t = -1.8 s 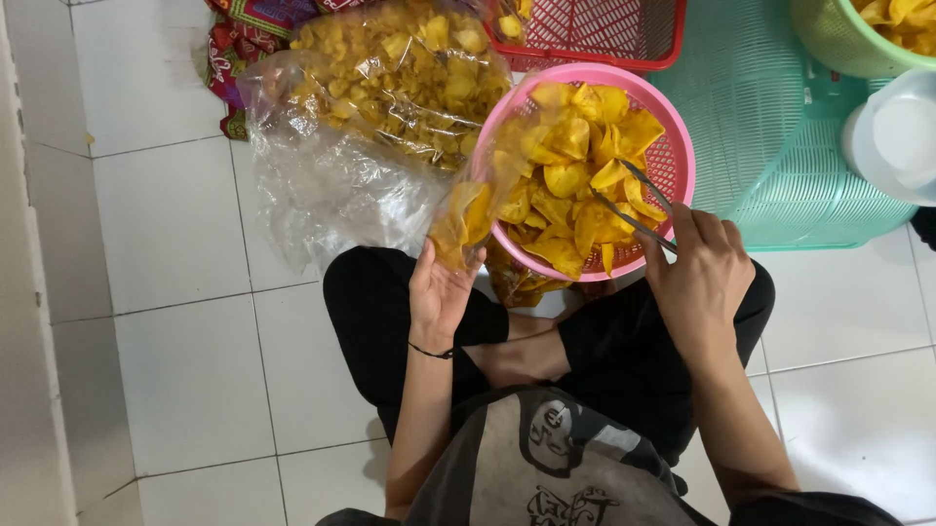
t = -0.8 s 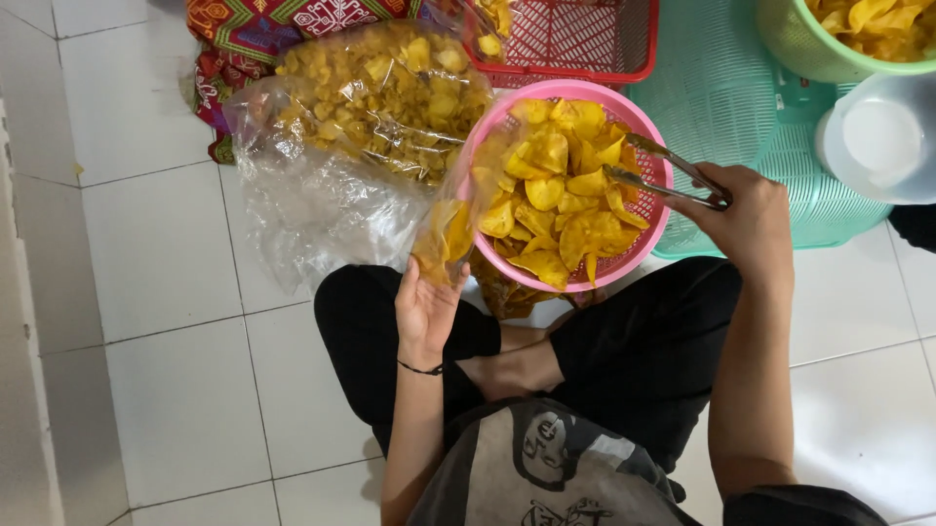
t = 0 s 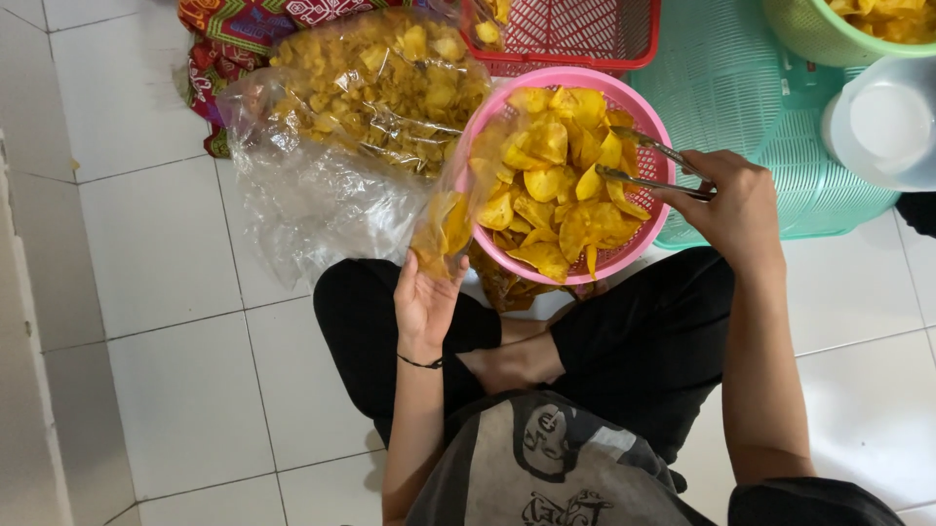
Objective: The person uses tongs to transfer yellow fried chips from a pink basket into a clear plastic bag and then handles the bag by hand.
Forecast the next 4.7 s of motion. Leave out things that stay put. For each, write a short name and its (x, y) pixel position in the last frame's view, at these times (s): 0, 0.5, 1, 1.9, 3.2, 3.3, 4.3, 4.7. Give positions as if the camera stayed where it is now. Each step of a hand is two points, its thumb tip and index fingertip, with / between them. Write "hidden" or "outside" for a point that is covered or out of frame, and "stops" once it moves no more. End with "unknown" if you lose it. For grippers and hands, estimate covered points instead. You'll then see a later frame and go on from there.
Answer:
metal tongs: (658, 167) (658, 164) (661, 164) (689, 182) (665, 190) (673, 183) (699, 246) (636, 233)
right hand: (655, 196)/(686, 154) (661, 192)/(684, 152) (669, 191)/(686, 150) (691, 212)/(718, 166) (682, 208)/(704, 201) (697, 207)/(718, 196) (703, 273)/(738, 232) (640, 260)/(682, 225)

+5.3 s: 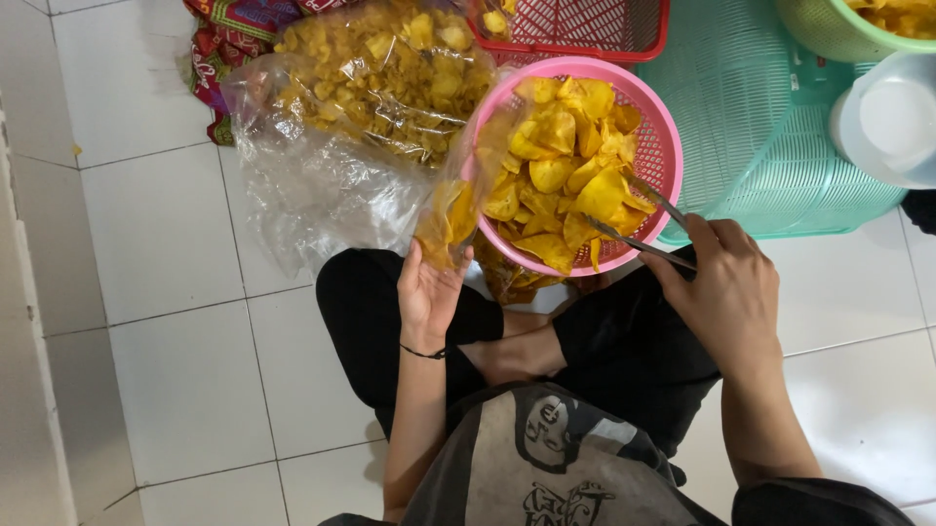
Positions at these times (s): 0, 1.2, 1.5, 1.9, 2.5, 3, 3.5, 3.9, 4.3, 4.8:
metal tongs: (648, 224) (661, 219) (663, 221) (650, 219) (660, 209) (648, 219) (653, 196) (681, 187) (768, 174) (704, 207)
small clear bag of chips: (452, 213) (453, 214) (453, 213) (454, 214) (454, 214) (476, 211) (485, 209) (487, 208) (498, 212) (525, 228)
yellow fried chip: hidden hidden hidden hidden hidden hidden (595, 187) (601, 171) (661, 143) (606, 197)
left hand: (415, 242)/(436, 216) (417, 240)/(436, 217) (416, 241)/(435, 214) (417, 242)/(436, 218) (417, 242)/(438, 218) (431, 243)/(441, 209) (440, 239)/(446, 209) (443, 239)/(449, 210) (450, 239)/(453, 206) (468, 244)/(469, 207)
right hand: (648, 251)/(692, 219) (666, 240)/(689, 219) (663, 241)/(693, 217) (649, 239)/(686, 213) (654, 236)/(697, 202) (664, 239)/(680, 211) (675, 206)/(690, 180) (708, 205)/(722, 177) (810, 199)/(837, 175) (758, 201)/(764, 199)

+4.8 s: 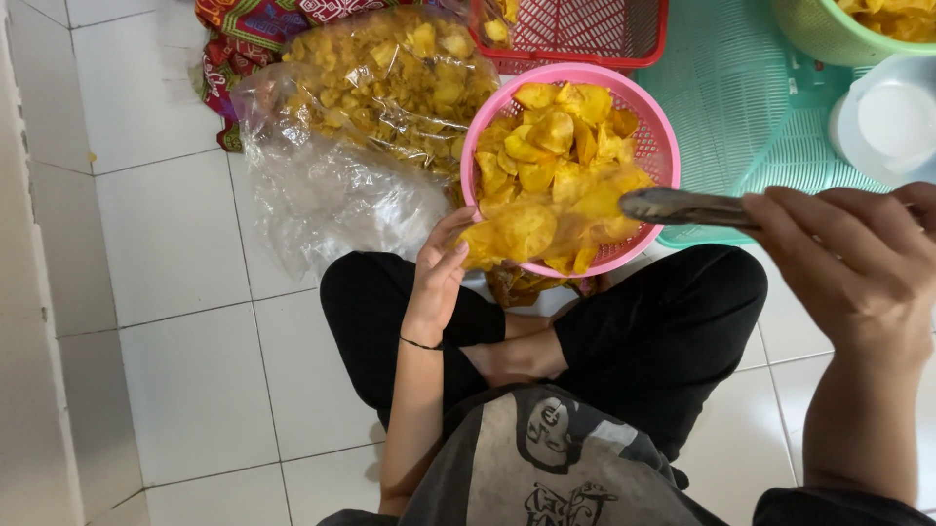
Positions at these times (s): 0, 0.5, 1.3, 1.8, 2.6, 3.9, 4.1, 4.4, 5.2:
metal tongs: (702, 209) (664, 227) (697, 200) (775, 170) (746, 224) (816, 167) (904, 190) (889, 69) (739, 40)
small clear bag of chips: (526, 231) (542, 242) (544, 229) (527, 201) (567, 225) (604, 212) (709, 229) (746, 144) (645, 38)
yellow fried chip: (605, 200) (566, 230) hidden hidden hidden hidden hidden hidden hidden
left hand: (470, 247)/(472, 211) (491, 251)/(498, 214) (477, 243)/(495, 213) (476, 238)/(499, 204) (509, 261)/(514, 223) (526, 245)/(531, 234) (517, 311)/(521, 297) (509, 335)/(514, 325) (512, 321)/(516, 308)
right hand: (755, 203)/(760, 201) (709, 221)/(711, 209) (756, 221)/(760, 180) (756, 242)/(725, 168) (630, 201)/(676, 209) (683, 198)/(723, 175) (824, 211)/(845, 175) (810, 110)/(840, 93) (686, 32)/(699, 38)

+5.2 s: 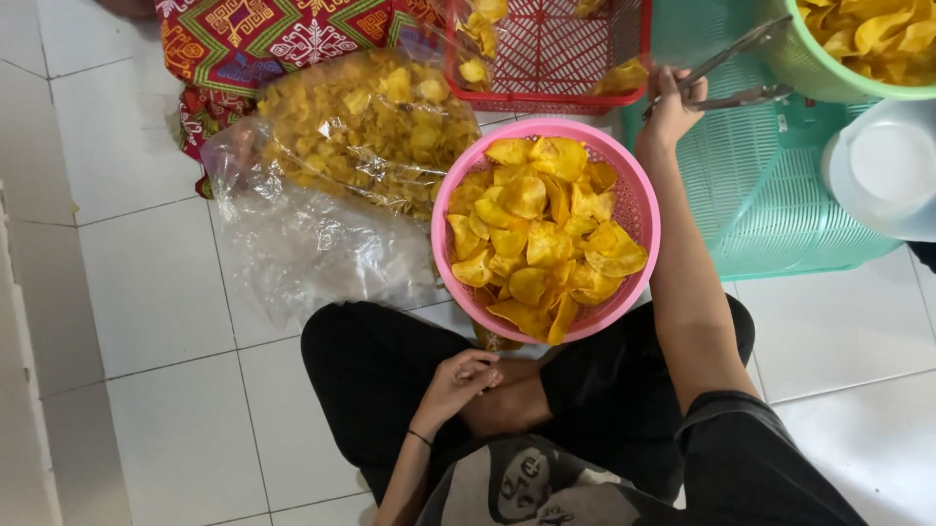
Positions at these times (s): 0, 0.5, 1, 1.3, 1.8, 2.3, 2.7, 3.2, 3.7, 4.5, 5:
metal tongs: (720, 82) (707, 101) (712, 89) (713, 144) (721, 187) (729, 193) (724, 200) (743, 247) (436, 342) (356, 346) (354, 376)
small clear bag of chips: (624, 77) (604, 90) stops
left hand: (492, 375)/(497, 360) (496, 367)/(500, 352) (450, 347)/(454, 337) (384, 305)/(390, 303) (361, 290)/(363, 289) (365, 258)/(365, 258) (307, 278)/(302, 270) (273, 298)/(274, 292) (355, 299)/(355, 304) (354, 299)/(352, 303) (343, 288)/(342, 283)
right hand: (665, 72)/(678, 79) (648, 105)/(661, 108) (670, 101)/(664, 104) (662, 148)/(671, 151) (669, 189)/(678, 197) (675, 198)/(686, 204) (674, 205)/(682, 208) (709, 205)/(714, 210) (389, 369)/(408, 339) (377, 308)/(372, 306) (391, 332)/(382, 337)

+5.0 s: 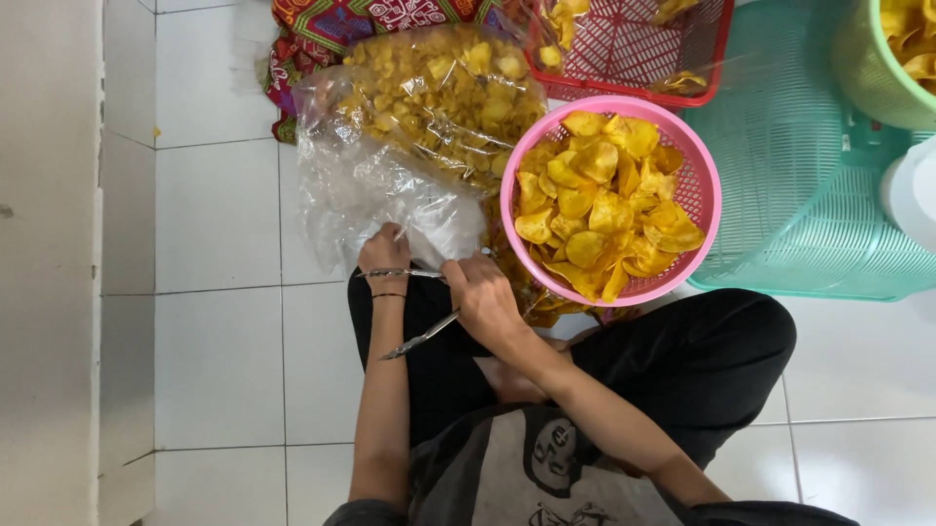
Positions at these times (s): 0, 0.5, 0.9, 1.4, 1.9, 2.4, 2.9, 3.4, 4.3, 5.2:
metal tongs: (417, 302) (579, 277) (678, 269) (754, 299) (730, 281) (731, 276) (724, 283) (711, 284) (735, 273) (711, 283)
small empty clear plastic bag: (421, 256) (473, 284) (533, 287) (599, 291) (609, 320) (603, 292) (605, 282) (604, 282) (587, 312) (586, 326)
left hand: (398, 238)/(397, 233) (440, 250)/(415, 227) (418, 243)/(498, 201) (554, 252)/(551, 241) (599, 293)/(590, 278) (593, 281)/(600, 292) (601, 266)/(606, 254) (597, 263)/(610, 261) (592, 290)/(590, 280) (599, 297)/(604, 288)
right hand: (456, 268)/(448, 271) (532, 286)/(545, 282) (596, 292)/(618, 283) (662, 281)/(689, 288) (616, 275)/(653, 269) (617, 270)/(653, 265) (613, 262)/(643, 266) (610, 260)/(639, 265) (614, 280)/(656, 269) (606, 309)/(638, 279)

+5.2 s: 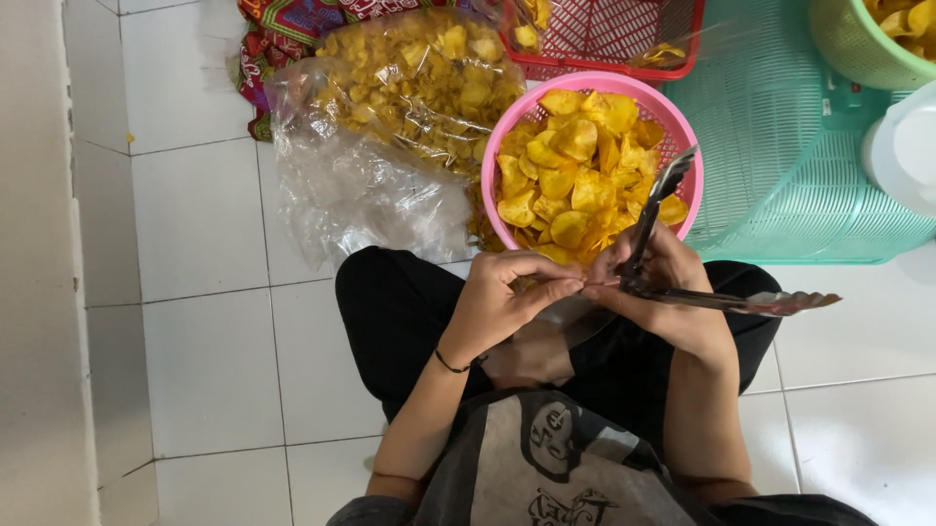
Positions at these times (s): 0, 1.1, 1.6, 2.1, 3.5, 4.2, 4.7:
metal tongs: (690, 260) (660, 261) (656, 261) (679, 245) (652, 280) (632, 305) (704, 250)
small empty clear plastic bag: (567, 311) (569, 312) (568, 313) (574, 303) (563, 252) (561, 243) (580, 256)
left hand: (578, 281)/(582, 272) (574, 289)/(573, 277) (574, 291)/(573, 280) (568, 289)/(573, 268) (573, 259)/(560, 258) (566, 267)/(561, 268) (526, 247)/(550, 217)
right hand: (588, 293)/(617, 261) (589, 296)/(609, 264) (584, 299)/(600, 269) (593, 286)/(611, 267) (580, 264)/(611, 259) (578, 254)/(610, 260) (602, 258)/(628, 248)

